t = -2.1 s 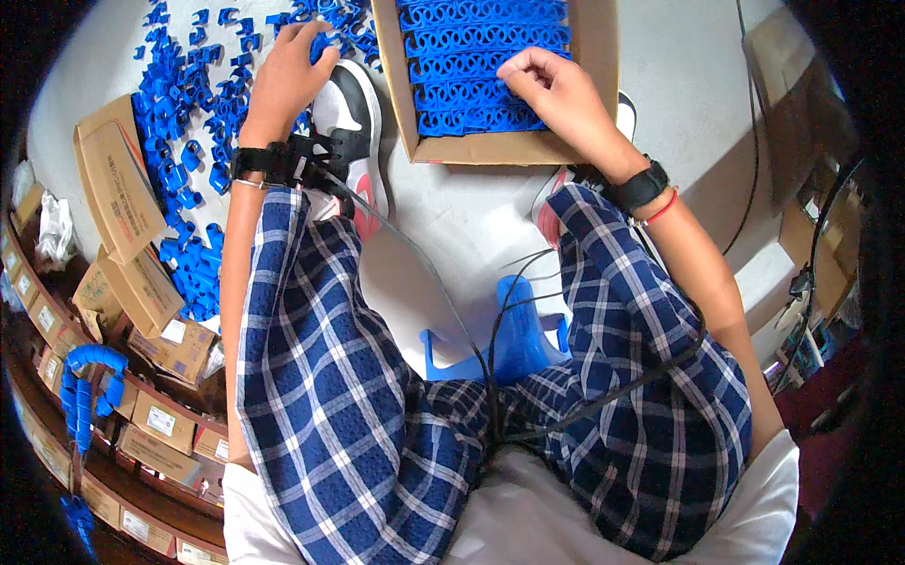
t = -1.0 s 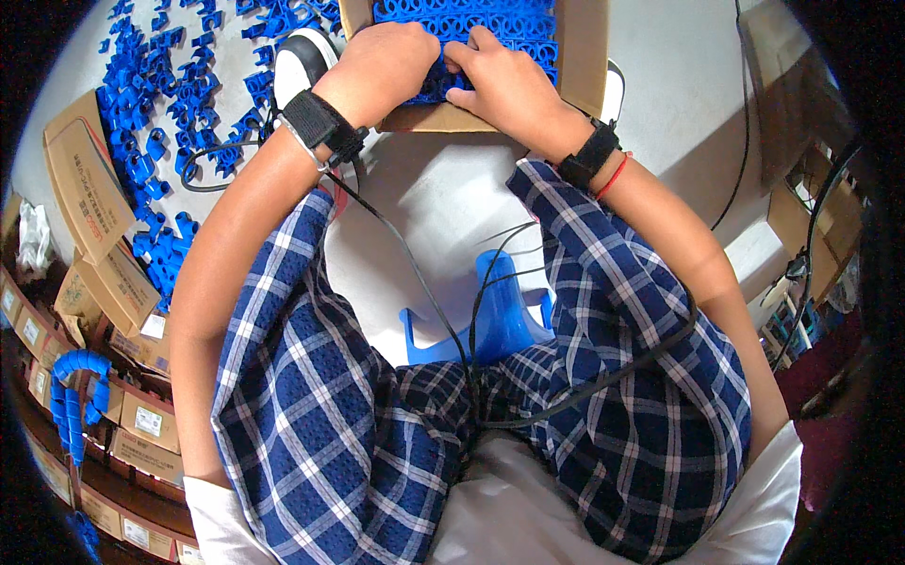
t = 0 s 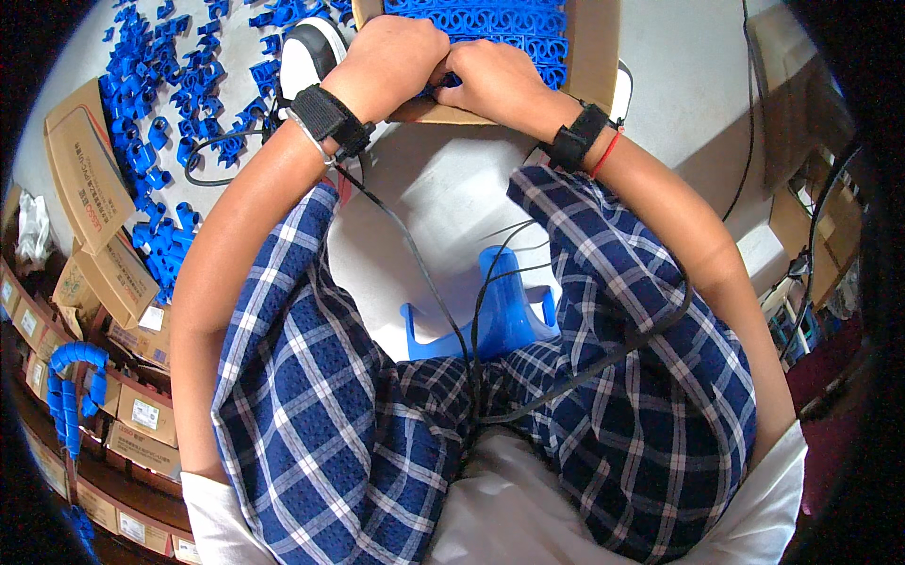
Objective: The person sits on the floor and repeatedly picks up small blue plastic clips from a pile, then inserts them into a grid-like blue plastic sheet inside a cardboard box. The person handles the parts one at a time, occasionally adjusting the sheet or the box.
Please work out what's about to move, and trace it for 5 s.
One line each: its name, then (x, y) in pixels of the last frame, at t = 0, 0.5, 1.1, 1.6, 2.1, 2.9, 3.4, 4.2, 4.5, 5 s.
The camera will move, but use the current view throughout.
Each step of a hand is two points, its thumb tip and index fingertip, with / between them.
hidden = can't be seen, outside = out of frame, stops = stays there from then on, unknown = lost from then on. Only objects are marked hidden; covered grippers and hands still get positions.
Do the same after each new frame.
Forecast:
right hand: (448, 91)/(439, 82) (450, 89)/(442, 82) (451, 90)/(446, 85) (447, 93)/(442, 88) (443, 91)/(442, 81) (447, 88)/(435, 85) (471, 60)/(473, 52) (471, 74)/(489, 72) (466, 77)/(487, 73) (464, 81)/(489, 79)

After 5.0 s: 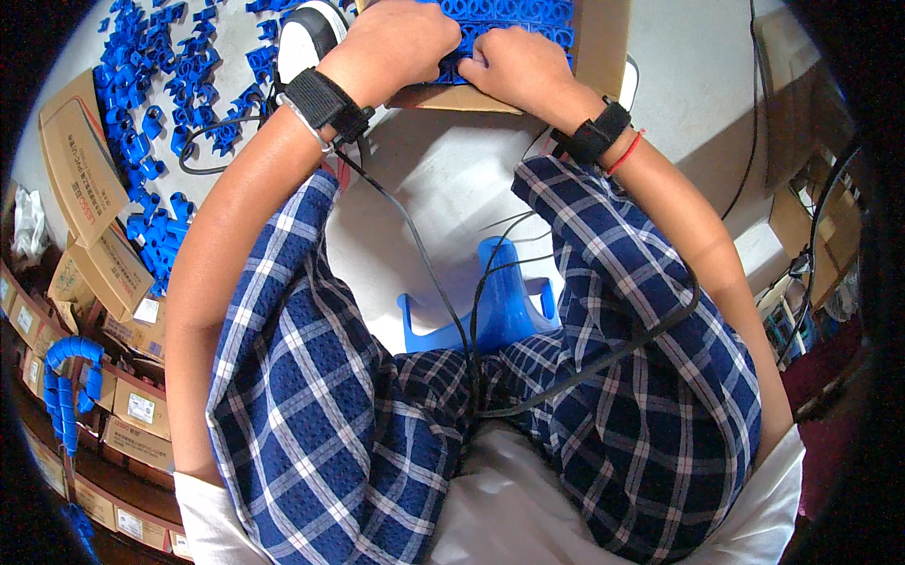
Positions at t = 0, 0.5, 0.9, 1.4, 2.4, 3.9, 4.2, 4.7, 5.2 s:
left hand: (429, 59)/(427, 50) (431, 61)/(427, 50) (431, 62)/(423, 50) (447, 52)/(445, 38) (449, 67)/(459, 53) (445, 63)/(455, 54) stops
right hand: (467, 68)/(492, 67) (463, 68)/(489, 66) (498, 57)/(500, 56) (505, 74)/(486, 57) (505, 74)/(499, 68) (496, 74)/(496, 71) (493, 67)/(494, 68) (498, 70)/(496, 67) (497, 62)/(494, 53)

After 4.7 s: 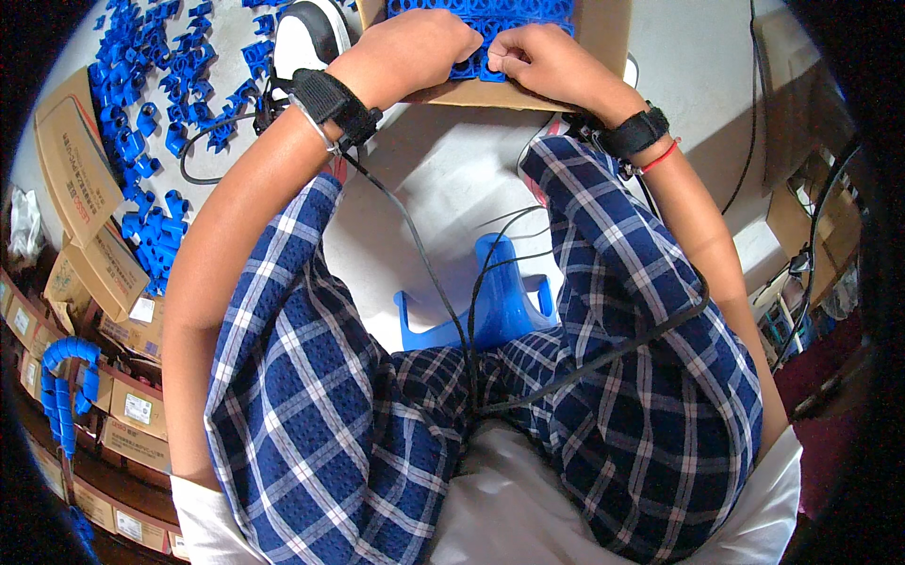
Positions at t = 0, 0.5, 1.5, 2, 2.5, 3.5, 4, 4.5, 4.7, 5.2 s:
left hand: (445, 55)/(456, 50) (444, 54)/(456, 50) (441, 56)/(445, 47) (450, 11)/(468, 6) (420, 12)/(432, 18) (395, 38)/(403, 40) (416, 51)/(402, 39) (407, 50)/(403, 36) (415, 35)/(407, 29) outside
right hand: (496, 64)/(494, 62) (495, 56)/(492, 48) (485, 67)/(491, 46) (502, 61)/(500, 46) (486, 62)/(486, 53) (491, 55)/(483, 48) (492, 56)/(483, 50) (488, 56)/(484, 47) (487, 54)/(485, 46) (494, 46)/(494, 41)

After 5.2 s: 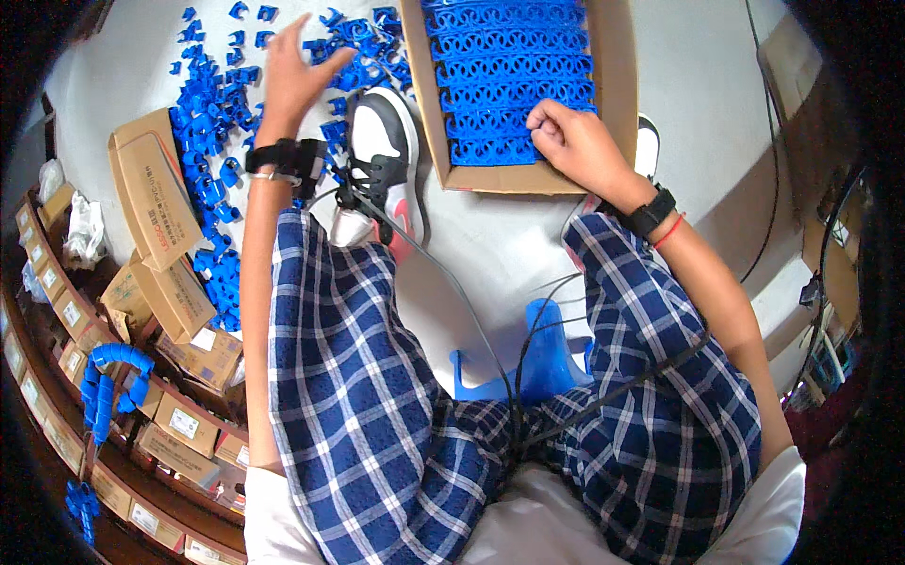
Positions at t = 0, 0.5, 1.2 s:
left hand: (354, 54)/(307, 12) (382, 62)/(362, 22) (370, 54)/(373, 21)

